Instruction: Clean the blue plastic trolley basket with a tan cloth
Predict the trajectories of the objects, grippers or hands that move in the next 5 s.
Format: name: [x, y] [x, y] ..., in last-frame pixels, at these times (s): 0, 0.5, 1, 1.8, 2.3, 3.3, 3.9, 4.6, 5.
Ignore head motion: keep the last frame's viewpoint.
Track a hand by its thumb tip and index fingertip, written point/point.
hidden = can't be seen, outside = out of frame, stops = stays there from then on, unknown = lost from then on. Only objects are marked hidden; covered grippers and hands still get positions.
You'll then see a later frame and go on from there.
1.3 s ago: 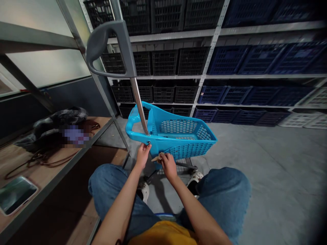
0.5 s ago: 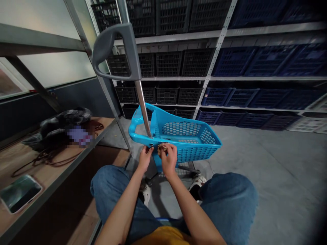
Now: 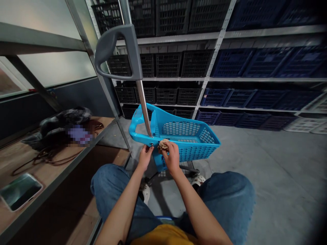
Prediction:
tan cloth: [164, 144] [159, 145] [178, 148] [176, 150] [177, 149] [180, 148] [186, 149] [164, 163] [175, 152]
left hand: [153, 146]/[152, 143] [153, 146]/[152, 143] [153, 146]/[152, 143] [153, 146]/[152, 142] [153, 147]/[152, 144] [156, 152]/[154, 148] [159, 154]/[156, 150] stops
right hand: [163, 149]/[162, 142] [161, 151]/[159, 142] [179, 150]/[177, 143] [181, 151]/[178, 144] unknown

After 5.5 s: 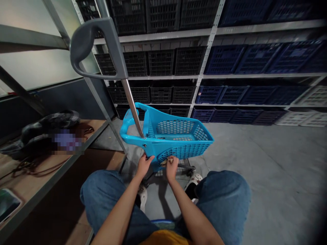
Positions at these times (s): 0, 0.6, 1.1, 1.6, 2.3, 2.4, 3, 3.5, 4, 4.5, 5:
tan cloth: [169, 161] [181, 150] [163, 161] [159, 162] [178, 152] [167, 159] [172, 158] [181, 159] [186, 158] [176, 164] [169, 167]
left hand: [153, 156]/[151, 153] [153, 157]/[151, 153] [154, 157]/[152, 153] [154, 157]/[152, 153] [155, 159]/[151, 155] [155, 159]/[152, 155] [155, 160]/[152, 155] [155, 160]/[152, 156] [155, 160]/[153, 156] [154, 162]/[152, 157] [154, 168]/[153, 164]
right hand: [170, 162]/[169, 161] [180, 151]/[181, 148] [165, 161]/[162, 159] [164, 164]/[162, 160] [176, 157]/[178, 154] [167, 163]/[168, 160] [173, 161]/[174, 159] [181, 159]/[183, 159] [184, 160]/[187, 161] [173, 165]/[176, 166] [167, 167]/[170, 168]

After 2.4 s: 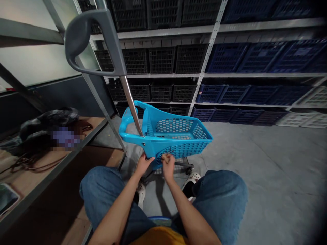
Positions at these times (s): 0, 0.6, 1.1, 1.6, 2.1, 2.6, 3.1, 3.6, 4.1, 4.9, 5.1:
tan cloth: [165, 158] [170, 157] [179, 158] [185, 157] [174, 163] [168, 165] [155, 167] [152, 161] [148, 156] [152, 149] [152, 134]
left hand: [153, 158]/[150, 154] [153, 158]/[151, 153] [153, 158]/[151, 154] [153, 158]/[151, 154] [153, 160]/[151, 156] [152, 167]/[152, 163] [149, 158]/[148, 156] [137, 142]/[138, 143] [136, 138]/[138, 138] [136, 136]/[141, 135] [138, 136]/[142, 134]
right hand: [165, 162]/[167, 159] [171, 160]/[172, 157] [179, 158]/[181, 158] [182, 159]/[185, 160] [172, 164]/[175, 165] [166, 165]/[169, 167] [155, 165]/[158, 166] [152, 161]/[153, 160] [150, 157]/[148, 154] [154, 147]/[153, 146] [153, 140]/[151, 135]

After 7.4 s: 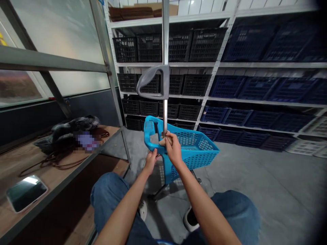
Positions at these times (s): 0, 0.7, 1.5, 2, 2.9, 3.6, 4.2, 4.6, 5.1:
tan cloth: [165, 141] [162, 134] hidden hidden [157, 154] [157, 151] [163, 148] [164, 154] [167, 151]
left hand: [156, 149]/[158, 147] [155, 148]/[157, 147] [155, 149]/[158, 146] [155, 150]/[158, 149] [146, 140]/[149, 141] [149, 141]/[151, 137] [151, 142]/[154, 139] stops
right hand: [167, 139]/[166, 135] [160, 132]/[166, 121] unknown

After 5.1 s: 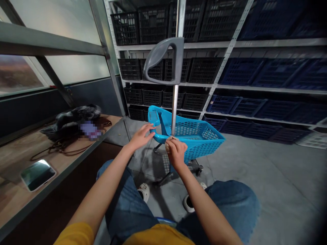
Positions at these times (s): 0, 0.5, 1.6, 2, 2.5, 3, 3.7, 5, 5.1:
tan cloth: [169, 142] [159, 158] [169, 154] [169, 157] [171, 161] [170, 142] [172, 142] [173, 154] [175, 148]
left hand: [154, 134]/[156, 129] [153, 133]/[156, 129] [157, 134]/[157, 130] [165, 139]/[166, 135] [165, 140]/[167, 135] [161, 139]/[162, 135] stops
right hand: [167, 146]/[165, 141] [164, 154]/[162, 149] [171, 158]/[165, 156] [169, 162]/[166, 160] [171, 164]/[167, 163] [171, 149]/[168, 144] [173, 146]/[171, 138] [173, 154]/[171, 149] [174, 150]/[173, 147]

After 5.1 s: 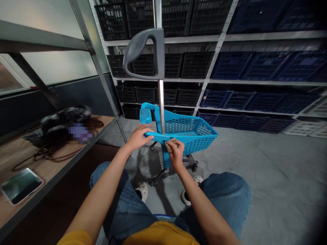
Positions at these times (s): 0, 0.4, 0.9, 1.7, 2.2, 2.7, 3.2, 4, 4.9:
tan cloth: [169, 146] [167, 158] [166, 161] [170, 153] [172, 146] [171, 148] [170, 151] [174, 152] [163, 161]
right hand: [168, 148]/[167, 144] [168, 157]/[166, 153] [163, 164]/[161, 162] unknown

